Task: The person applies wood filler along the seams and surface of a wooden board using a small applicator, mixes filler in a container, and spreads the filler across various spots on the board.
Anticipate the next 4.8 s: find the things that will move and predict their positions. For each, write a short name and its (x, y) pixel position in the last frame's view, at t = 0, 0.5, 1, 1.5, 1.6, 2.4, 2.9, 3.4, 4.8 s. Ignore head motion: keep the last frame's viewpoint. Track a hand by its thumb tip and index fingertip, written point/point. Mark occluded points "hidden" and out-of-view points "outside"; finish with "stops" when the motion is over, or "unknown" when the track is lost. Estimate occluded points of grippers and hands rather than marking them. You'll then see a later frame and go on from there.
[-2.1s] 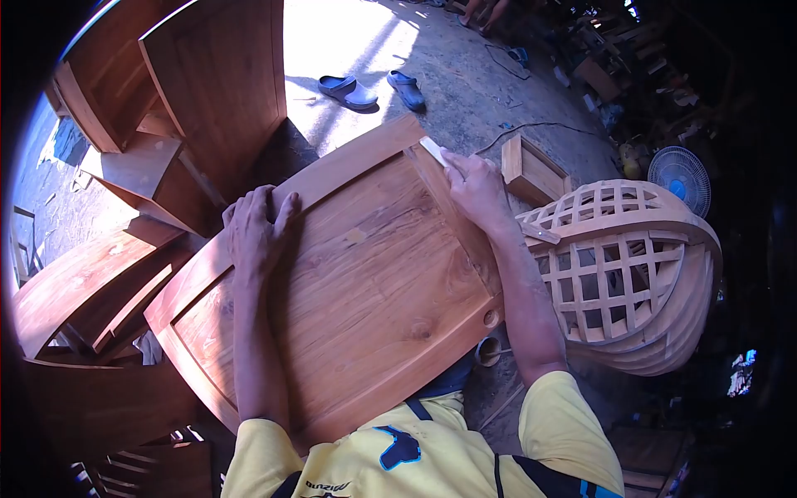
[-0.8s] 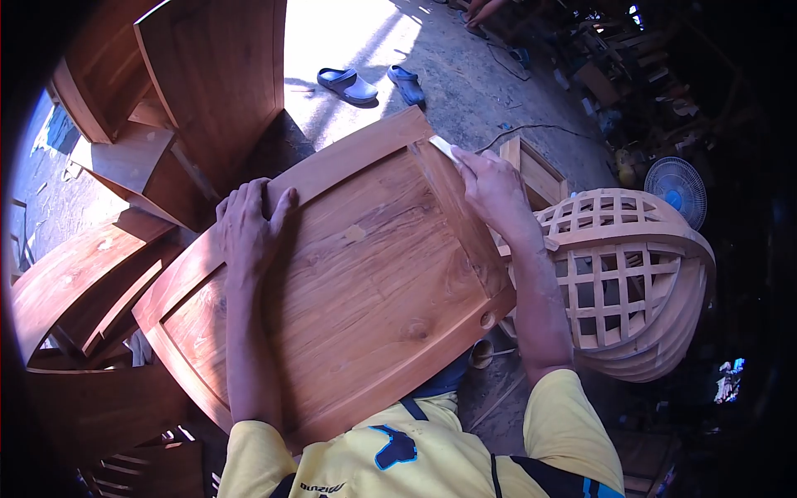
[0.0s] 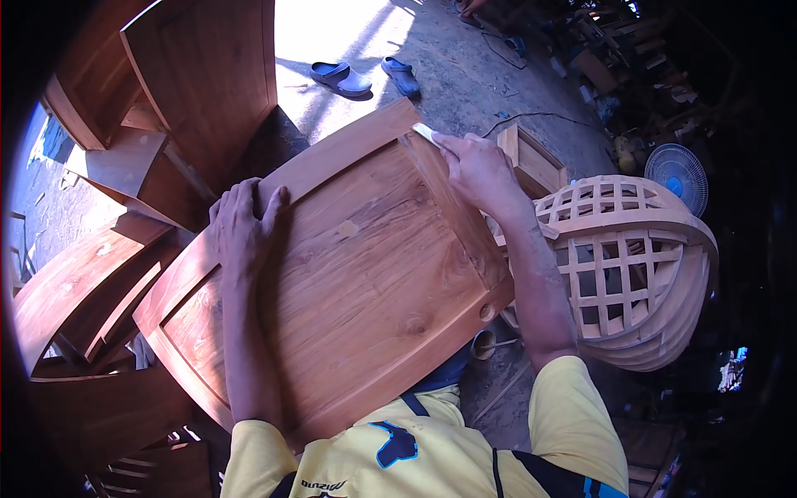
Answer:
flat pale applicator stick: (432, 137) (420, 142) (420, 145) (429, 133) (438, 132) (442, 130) (428, 156) (440, 183) (458, 212)
right hand: (448, 151)/(441, 137) (436, 163)/(428, 145) (438, 163)/(429, 146) (451, 141)/(439, 130) (456, 143)/(445, 135) (458, 143)/(449, 133) (449, 175)/(438, 157) (457, 203)/(449, 184) (479, 234)/(468, 215)

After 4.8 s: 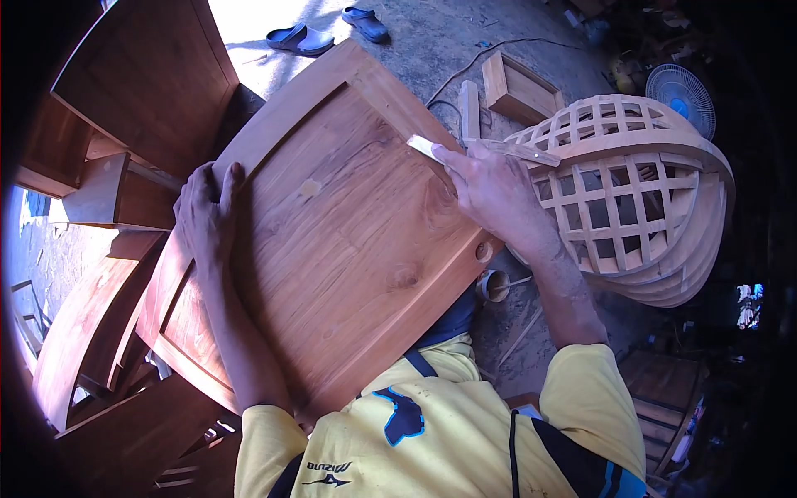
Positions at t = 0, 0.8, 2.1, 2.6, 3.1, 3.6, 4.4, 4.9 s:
wooden cabinet door panel: (318, 230) (310, 232) (432, 294) (432, 294) (432, 294) (365, 268) stops
flat pale applicator stick: (430, 149) (388, 80) hidden (509, 304) (553, 288) (524, 254) (510, 260) (522, 259)
left hand: (234, 166)/(207, 163) (230, 168)/(208, 168) outside/(562, 492) (578, 490)/(571, 482) (504, 356)/(520, 322) (454, 320)/(486, 288) stops
right hand: (459, 171)/(443, 151) (402, 86)/(395, 74) (502, 292)/(503, 289) (511, 306)/(508, 302) (554, 298)/(552, 281) (535, 281)/(532, 255) (523, 288)/(520, 264) (537, 283)/(531, 260)

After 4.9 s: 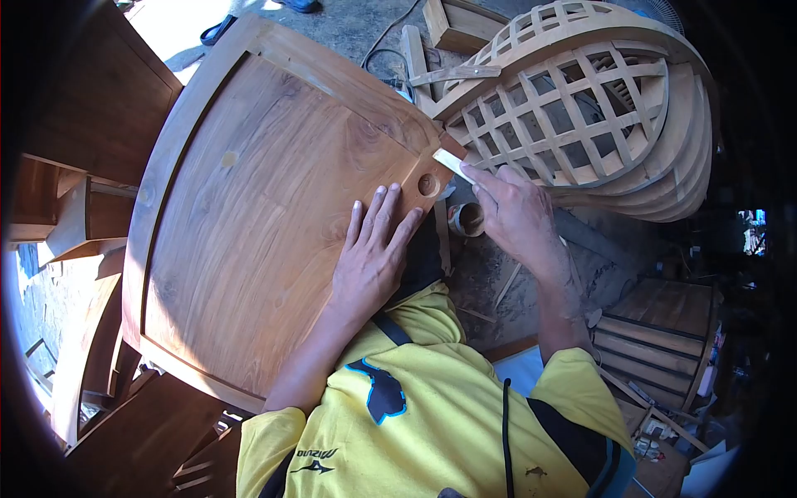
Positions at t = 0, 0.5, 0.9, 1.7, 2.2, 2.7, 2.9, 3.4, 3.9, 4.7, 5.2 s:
wooden cabinet door panel: (276, 208) (279, 206) (275, 208) (270, 211) (251, 219) (258, 217) (270, 212) (281, 208) (287, 210) stops
flat pale applicator stick: (457, 167) (446, 174) (455, 152) (497, 230) (497, 239) (498, 247) (519, 243) (391, 182) (357, 155) (339, 177) (332, 191)
right hand: (482, 191)/(468, 166) (471, 199)/(455, 168) (482, 180)/(470, 159) (503, 239)/(499, 235) (474, 226)/(476, 224) (498, 241)/(494, 240) (520, 233)/(513, 228) (411, 195)/(394, 167) (385, 177)/(370, 154) (371, 200)/(354, 175) (369, 207)/(342, 186)

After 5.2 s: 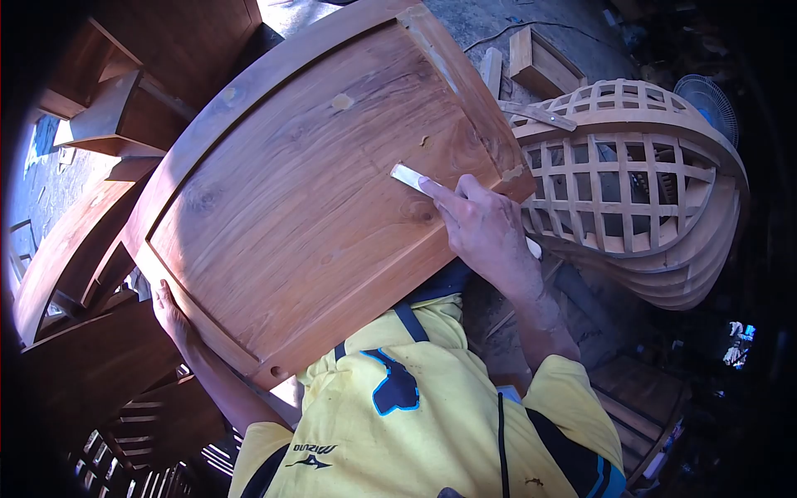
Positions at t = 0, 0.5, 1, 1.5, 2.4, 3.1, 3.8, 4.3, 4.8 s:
wooden cabinet door panel: (327, 183) (329, 180) (328, 189) (324, 192) (326, 194) (314, 202) (265, 235) (256, 268) (242, 285)
flat pale applicator stick: (416, 181) (475, 127) (451, 160) (394, 189) (387, 195) (429, 154) (288, 274) (246, 385) (242, 384)
left hand: (160, 283)/(162, 270) (161, 281)/(165, 268) (161, 282)/(165, 269) (160, 284)/(163, 269) (160, 285)/(166, 272) (162, 281)/(164, 270) (160, 301)/(167, 280) (219, 375)/(226, 340) (214, 376)/(225, 338)
right hand: (446, 209)/(427, 180) (504, 139)/(481, 128) (483, 180)/(464, 155) (420, 215)/(405, 183) (426, 215)/(389, 187) (456, 172)/(432, 145) (317, 283)/(285, 265) (277, 380)/(244, 380) (274, 378)/(242, 375)

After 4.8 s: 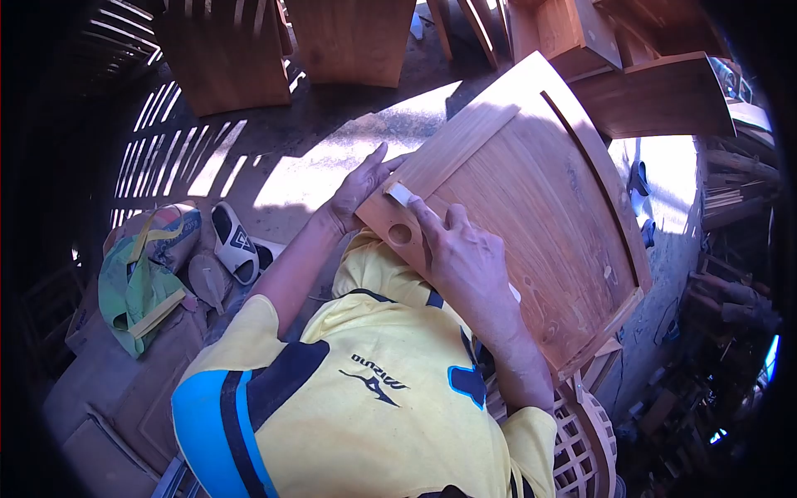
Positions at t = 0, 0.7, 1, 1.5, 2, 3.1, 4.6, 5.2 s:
wooden cabinet door panel: (521, 212) (519, 213) (529, 211) (548, 212) (545, 199) (545, 193) (552, 221) (544, 225)
flat pale applicator stick: (405, 197) (407, 207) (401, 200) (559, 162) (548, 103) (550, 103) (575, 207) (576, 196)
left hand: (380, 143)/(423, 160) (383, 144)/(425, 158) (387, 142)/(429, 159) (422, 99)/(441, 110) (477, 111)/(471, 109) (477, 108)/(471, 111) (483, 112)/(486, 115) (471, 117)/(474, 116)
right hand: (431, 245)/(421, 201) (442, 253)/(428, 209) (426, 241)/(420, 203) (555, 182)/(559, 161) (561, 118)/(555, 108) (562, 119)/(557, 109) (569, 227)/(582, 207) (579, 218)/(579, 200)

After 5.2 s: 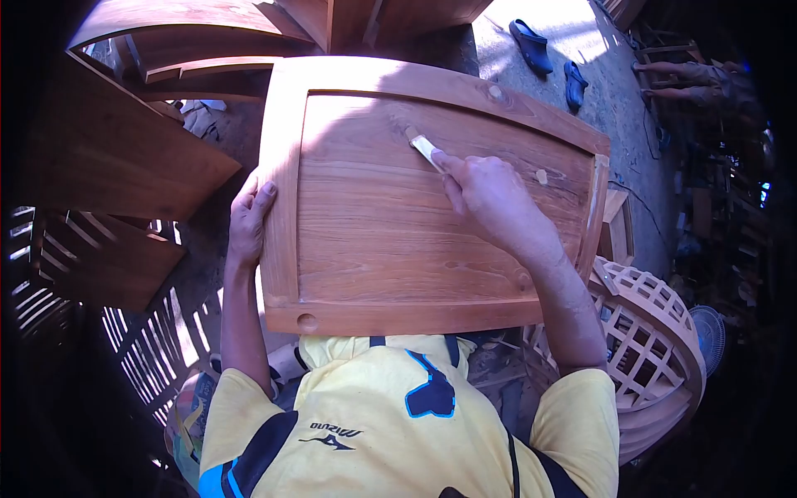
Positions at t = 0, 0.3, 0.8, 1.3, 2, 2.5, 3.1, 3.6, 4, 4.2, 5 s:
wooden cabinet door panel: (430, 199) (430, 201) (429, 199) (436, 198) (444, 196) (445, 189) (445, 194) (447, 192) (445, 191) (439, 190) (438, 197)
flat pale applicator stick: (430, 153) (434, 154) (455, 204) (492, 272) (588, 328) (592, 326) (577, 271) (580, 280) (581, 292) (588, 272) (588, 278)
right hand: (449, 174)/(440, 152) (457, 173)/(449, 157) (466, 234)/(459, 199) (496, 294)/(502, 263) (582, 339)/(589, 329) (585, 336)/(597, 322) (578, 290)/(583, 273) (575, 299)/(585, 281) (579, 312)/(585, 295) (586, 295)/(592, 278) (590, 292)/(592, 273)

